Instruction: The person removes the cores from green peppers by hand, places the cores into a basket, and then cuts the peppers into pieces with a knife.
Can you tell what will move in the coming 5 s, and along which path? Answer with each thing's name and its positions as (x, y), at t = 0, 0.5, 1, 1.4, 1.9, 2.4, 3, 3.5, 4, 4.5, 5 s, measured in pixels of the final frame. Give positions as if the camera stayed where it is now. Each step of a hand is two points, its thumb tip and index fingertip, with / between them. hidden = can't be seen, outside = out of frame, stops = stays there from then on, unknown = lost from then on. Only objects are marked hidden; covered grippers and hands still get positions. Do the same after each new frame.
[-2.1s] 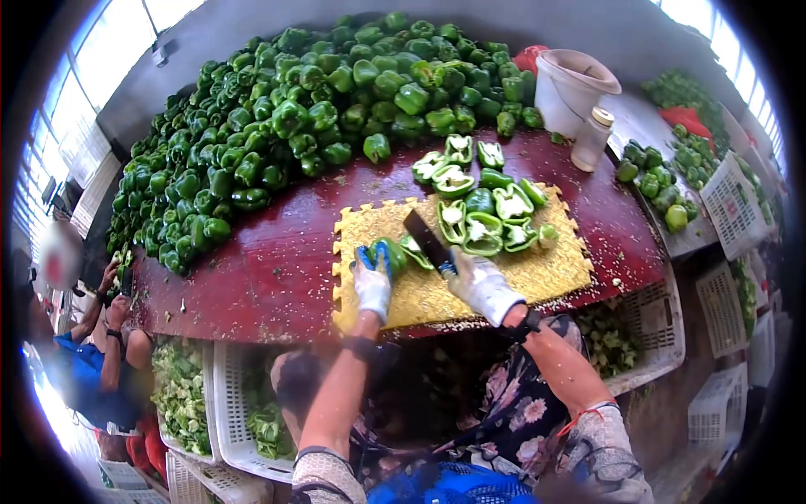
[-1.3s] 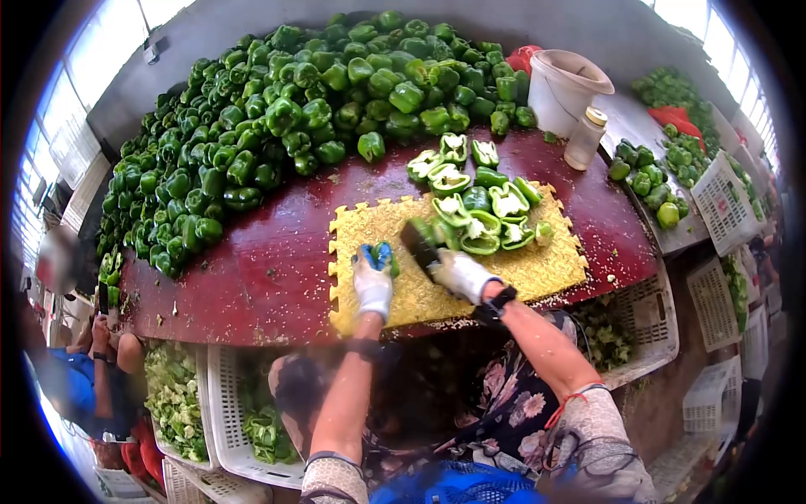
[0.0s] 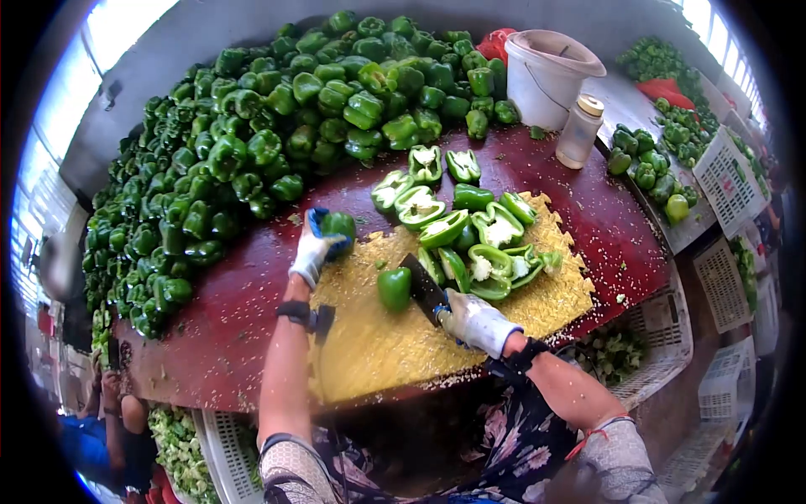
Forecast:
dark-bladed knife: (426, 289) (410, 297) (403, 307) (396, 316) (409, 310) (396, 327) (393, 315) (421, 281) (423, 284) (421, 280) (384, 305)
green pepper: (336, 231) (368, 319) (383, 331) (375, 325) (377, 330) (370, 332) (371, 327) (361, 287) (361, 287) (361, 287) (372, 274)
green pepper: hidden hidden hidden hidden hidden hidden hidden hidden hidden (281, 221) (315, 305)
left hand: (344, 233)/(326, 208) (342, 305)/(335, 295) (374, 323)/(363, 310) (371, 320)/(360, 315) (363, 324)/(346, 326) (362, 328)/(354, 324) (380, 320)/(371, 316) (284, 209)/(249, 211) (254, 174)/(232, 178) (271, 220)/(271, 218) (323, 311)/(289, 296)
right hand: (443, 308)/(448, 297) (434, 331)/(442, 302) (429, 329)/(428, 310) (425, 335)/(424, 329) (431, 337)/(438, 320) (427, 355)/(435, 338) (422, 324)/(426, 326) (449, 306)/(450, 286) (448, 313)/(454, 291) (445, 307)/(451, 288) (411, 326)/(416, 314)

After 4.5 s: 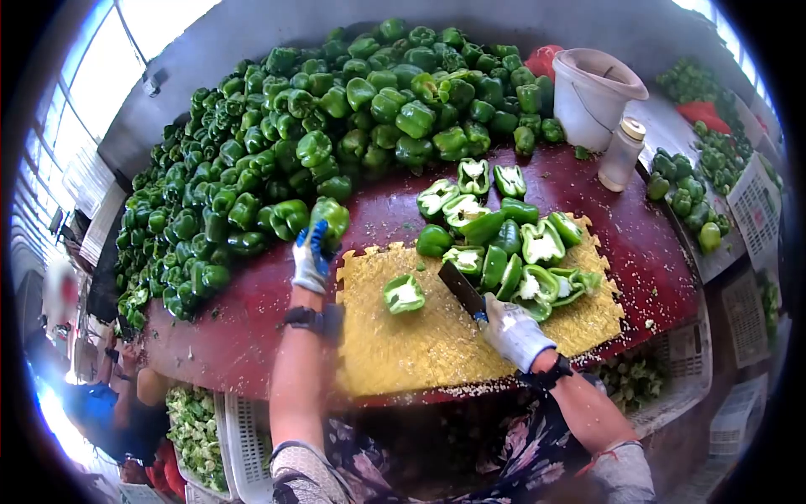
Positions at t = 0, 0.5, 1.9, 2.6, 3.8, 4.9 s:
dark-bladed knife: (462, 290) (425, 311) (458, 283) (445, 288) (436, 299) (411, 293)
green pepper: (403, 294) (415, 280) hidden hidden hidden hidden
green pepper: (330, 220) (359, 304) (415, 279) hidden hidden hidden
large green pepper: (290, 218) (290, 218) (297, 268) (318, 278) (408, 299) hidden
small green pepper: hidden (324, 219) (324, 219) (324, 219) (324, 219) (305, 265)
left hand: (320, 218)/(320, 217) (366, 311)/(333, 294) (356, 262)/(298, 244) (319, 286)/(302, 259) (416, 302)/(398, 285) (310, 258)/(298, 248)
right hand: (483, 318)/(491, 300) (449, 333)/(454, 322) (473, 307)/(483, 293) (470, 309)/(471, 301) (457, 317)/(463, 307) (439, 322)/(446, 299)

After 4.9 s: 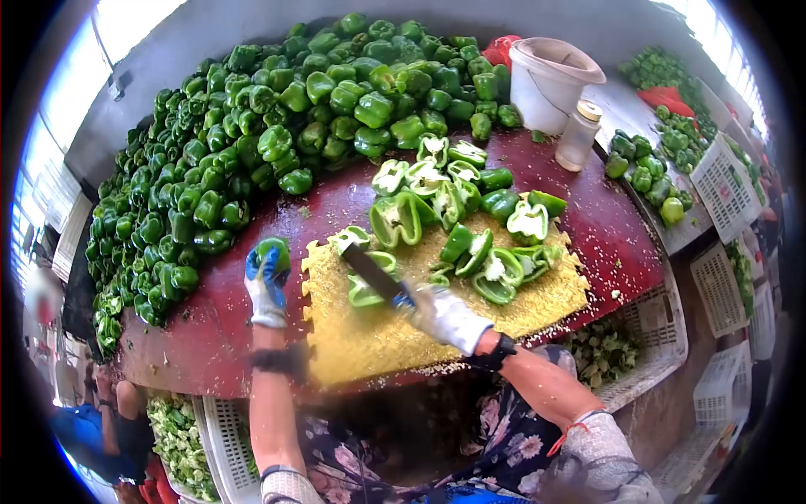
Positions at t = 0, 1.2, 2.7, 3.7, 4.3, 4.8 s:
dark-bladed knife: (375, 275) (418, 275) (405, 258) (412, 264) stops
small green pepper: (271, 256) (410, 268) hidden hidden hidden hidden
green pepper: (296, 181) (296, 181) (357, 298) (388, 264) stops
small green pepper: hidden hidden (348, 213) (348, 213) (348, 213) (375, 149)
pepper half with white core: (351, 239) (351, 239) (351, 239) (348, 241) (311, 203) (315, 207)
left hand: (274, 248)/(263, 240) (395, 286)/(380, 274) (370, 306)/(334, 279) (363, 238)/(339, 225) (355, 195)/(335, 168) (365, 188)/(356, 151)
right hand: (404, 301)/(410, 279) (428, 292)/(437, 280) (429, 294)/(436, 269) (429, 284)/(436, 278) (439, 294)/(435, 278) (431, 292)/(438, 281)

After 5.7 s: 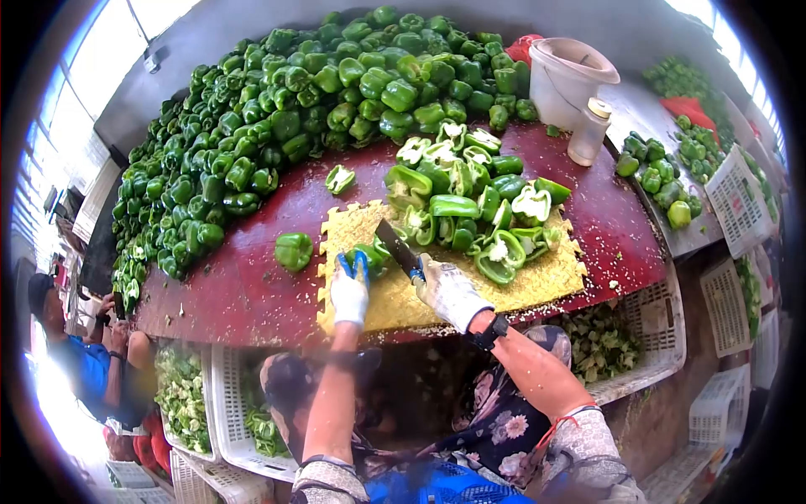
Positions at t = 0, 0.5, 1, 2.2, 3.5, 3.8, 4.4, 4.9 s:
dark-bladed knife: (399, 249) (363, 252) (363, 242) (361, 242) (391, 239) (374, 230) (392, 249) (400, 246)
green pepper: (293, 251) (293, 251) (293, 251) (293, 251) (370, 259) (367, 265) (375, 249) (387, 243)
small green pepper: (365, 260) (349, 259) (362, 254) (360, 244) hidden hidden hidden hidden
left hand: (362, 255)/(341, 251) (345, 259)/(339, 257) (359, 257)/(349, 253) (348, 241)/(340, 238) (378, 277)/(346, 236) (339, 268)/(323, 255) (384, 255)/(363, 229) (239, 195)/(226, 197)
right hand: (419, 276)/(424, 262) (387, 273)/(389, 264) (376, 267)/(381, 269) (373, 265)/(377, 269) (411, 261)/(414, 252) (398, 264)/(407, 246) (406, 265)/(414, 253) (413, 263)/(423, 249)

